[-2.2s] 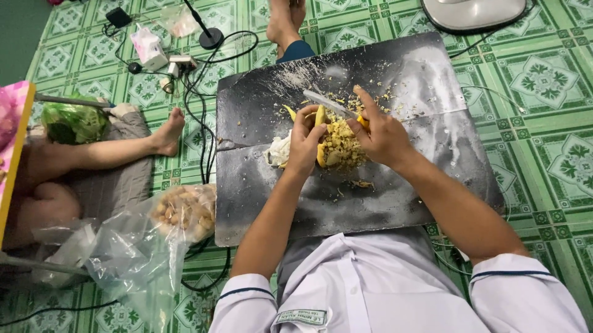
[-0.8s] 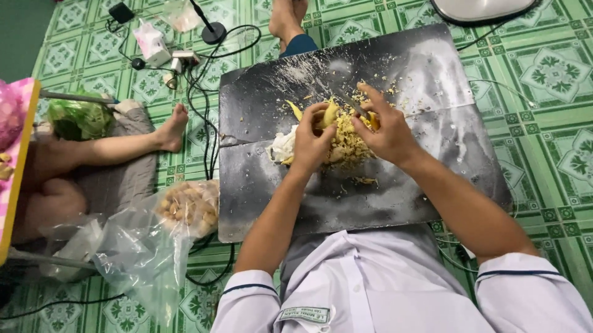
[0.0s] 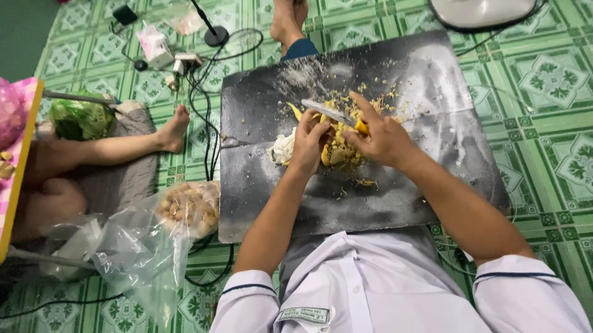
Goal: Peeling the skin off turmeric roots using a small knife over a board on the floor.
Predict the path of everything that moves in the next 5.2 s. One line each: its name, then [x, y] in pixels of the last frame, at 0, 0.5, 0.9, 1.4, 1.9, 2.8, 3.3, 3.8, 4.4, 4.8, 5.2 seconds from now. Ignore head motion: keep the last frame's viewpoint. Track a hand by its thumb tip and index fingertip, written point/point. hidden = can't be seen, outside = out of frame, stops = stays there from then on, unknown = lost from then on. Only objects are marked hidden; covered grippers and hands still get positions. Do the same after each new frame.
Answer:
small knife with yellow handle: [337, 116] [333, 116] [333, 118] [332, 119] [331, 118] [330, 118] [331, 114] [334, 112] [336, 105] stops
yellow turmeric root: [325, 120] [324, 114] [326, 127] [327, 130] [329, 130] [328, 130] [331, 129] [333, 126] [336, 122] stops
left hand: [326, 124]/[326, 109] [329, 124]/[329, 106] [335, 131]/[333, 115] [334, 134]/[335, 138] [337, 132]/[336, 137] [339, 135]/[328, 138] [332, 126]/[343, 120] [334, 125]/[338, 126] [337, 122]/[338, 114] stops
right hand: [343, 132]/[349, 94] [347, 128]/[350, 94] [346, 133]/[342, 101] [344, 132]/[338, 112] [346, 130]/[338, 113] [345, 130]/[338, 112] [347, 127]/[341, 109] [351, 124]/[344, 106] [352, 120]/[349, 104] stops

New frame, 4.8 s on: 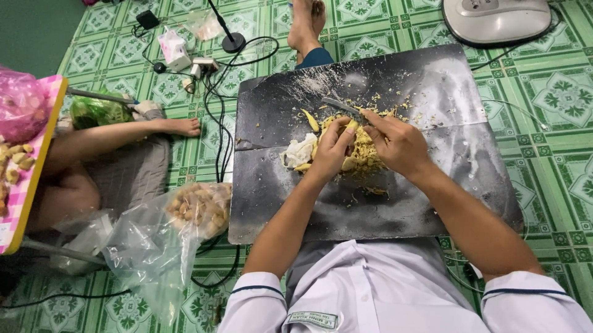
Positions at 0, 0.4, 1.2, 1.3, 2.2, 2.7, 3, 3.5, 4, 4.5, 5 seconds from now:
small knife with yellow handle: [352, 110] [352, 111] [361, 108] [396, 75] [350, 130] [360, 115] [346, 132] stops
left hand: [349, 128]/[352, 119] [351, 128]/[353, 118] [348, 128]/[354, 120] [346, 126]/[351, 120] [343, 134]/[357, 122] [338, 128]/[358, 124] [336, 125]/[356, 122] stops
right hand: [366, 126]/[363, 112] [366, 126]/[365, 112] [373, 115]/[371, 103] [402, 93]/[401, 78] [359, 140]/[357, 113] [369, 127]/[361, 109] [357, 143]/[359, 112] [359, 138]/[357, 113] [357, 143]/[356, 114] [361, 136]/[355, 111] [359, 138]/[353, 113]

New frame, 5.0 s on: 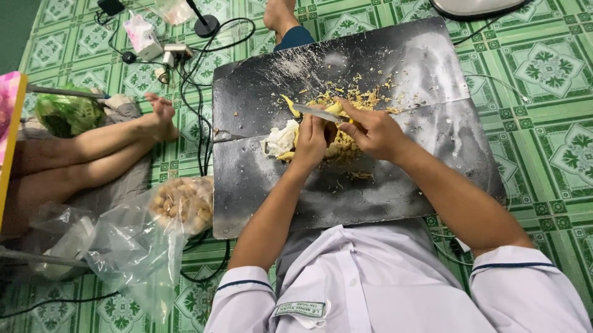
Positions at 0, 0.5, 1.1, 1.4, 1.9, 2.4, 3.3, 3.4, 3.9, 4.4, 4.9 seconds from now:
small knife with yellow handle: [329, 117] [339, 110] [332, 121] [325, 131] [322, 129] [324, 118] [333, 116] [333, 115] [325, 131] stops
yellow turmeric root: [333, 109] [330, 114] [324, 124] [329, 122] [326, 121] [326, 120] [328, 125] [328, 125] [324, 121] stops
left hand: [314, 112]/[334, 107] [313, 108]/[334, 115] [318, 109]/[333, 119] [327, 115]/[339, 123] [326, 113]/[338, 118] [324, 111]/[336, 105] [324, 119]/[340, 112] [323, 118]/[340, 114] [328, 117]/[340, 121] [332, 120]/[336, 132] [329, 117]/[330, 131]
right hand: [341, 124]/[334, 99] [350, 113]/[335, 102] [344, 127]/[337, 89] [337, 136]/[326, 105] [334, 136]/[323, 106] [341, 124]/[328, 105] [341, 122]/[331, 99] [344, 122]/[335, 93] [339, 135]/[324, 106] stops

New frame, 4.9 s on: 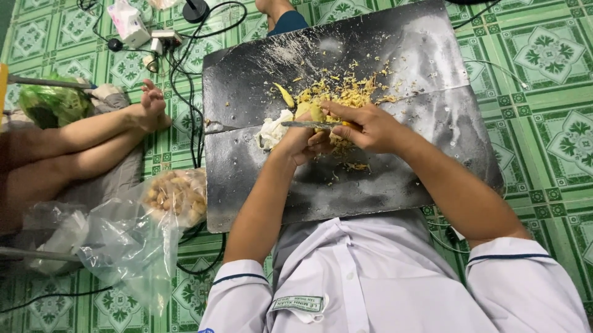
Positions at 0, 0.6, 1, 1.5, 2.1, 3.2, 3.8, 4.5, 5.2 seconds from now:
left hand: [324, 108]/[325, 123] [329, 104]/[316, 134] [322, 114]/[323, 124] [324, 120]/[323, 130] [325, 112]/[328, 119] [326, 111]/[326, 124] [327, 112]/[327, 128] [324, 128]/[332, 125] [319, 134]/[315, 138]

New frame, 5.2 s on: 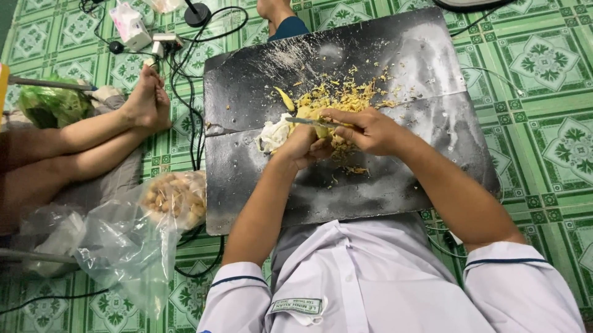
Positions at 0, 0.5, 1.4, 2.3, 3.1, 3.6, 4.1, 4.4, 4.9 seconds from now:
small knife with yellow handle: [323, 124] [322, 128] [329, 111] [338, 106] [335, 110] [331, 110] [332, 108] [329, 116] [343, 104]
yellow turmeric root: [320, 123] [318, 120] [329, 105] [333, 110] [330, 110] [329, 110] [330, 108] [329, 107] [326, 106]
left hand: [319, 139]/[315, 142] [321, 104]/[334, 113] [315, 103]/[325, 101] [320, 107]/[331, 103] [317, 104]/[330, 110] [315, 106]/[328, 112] [316, 104]/[328, 110] [313, 104]/[327, 103] [312, 100]/[325, 95]
right hand: [338, 128]/[321, 109] [336, 131]/[319, 111] [339, 117]/[330, 88] [343, 110]/[336, 88] [342, 115]/[335, 92] [341, 116]/[332, 93] [342, 116]/[332, 91] [339, 119]/[330, 90] [347, 108]/[334, 82]

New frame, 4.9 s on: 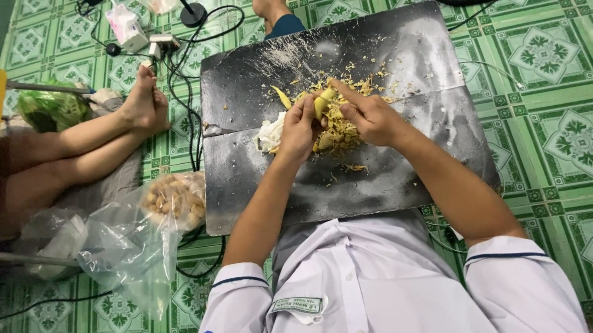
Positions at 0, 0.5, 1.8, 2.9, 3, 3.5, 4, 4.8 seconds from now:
small knife with yellow handle: [339, 100] [328, 92] [326, 90] [329, 89] stops
yellow turmeric root: [322, 102] [287, 89] [319, 93] [327, 98] [327, 98] [328, 99] [329, 99] [326, 105]
left hand: [308, 97]/[321, 91] [285, 97]/[281, 78] [312, 102]/[316, 85] [324, 107]/[324, 91] [324, 106]/[323, 91] [323, 108]/[325, 92] [326, 110]/[327, 93] [325, 112]/[326, 101]
right hand: [344, 103]/[330, 78] [341, 102]/[338, 69] [341, 106]/[332, 73] [353, 104]/[348, 65] [352, 103]/[348, 64] [350, 101]/[346, 65] [351, 99]/[350, 63] [349, 98]/[351, 62]

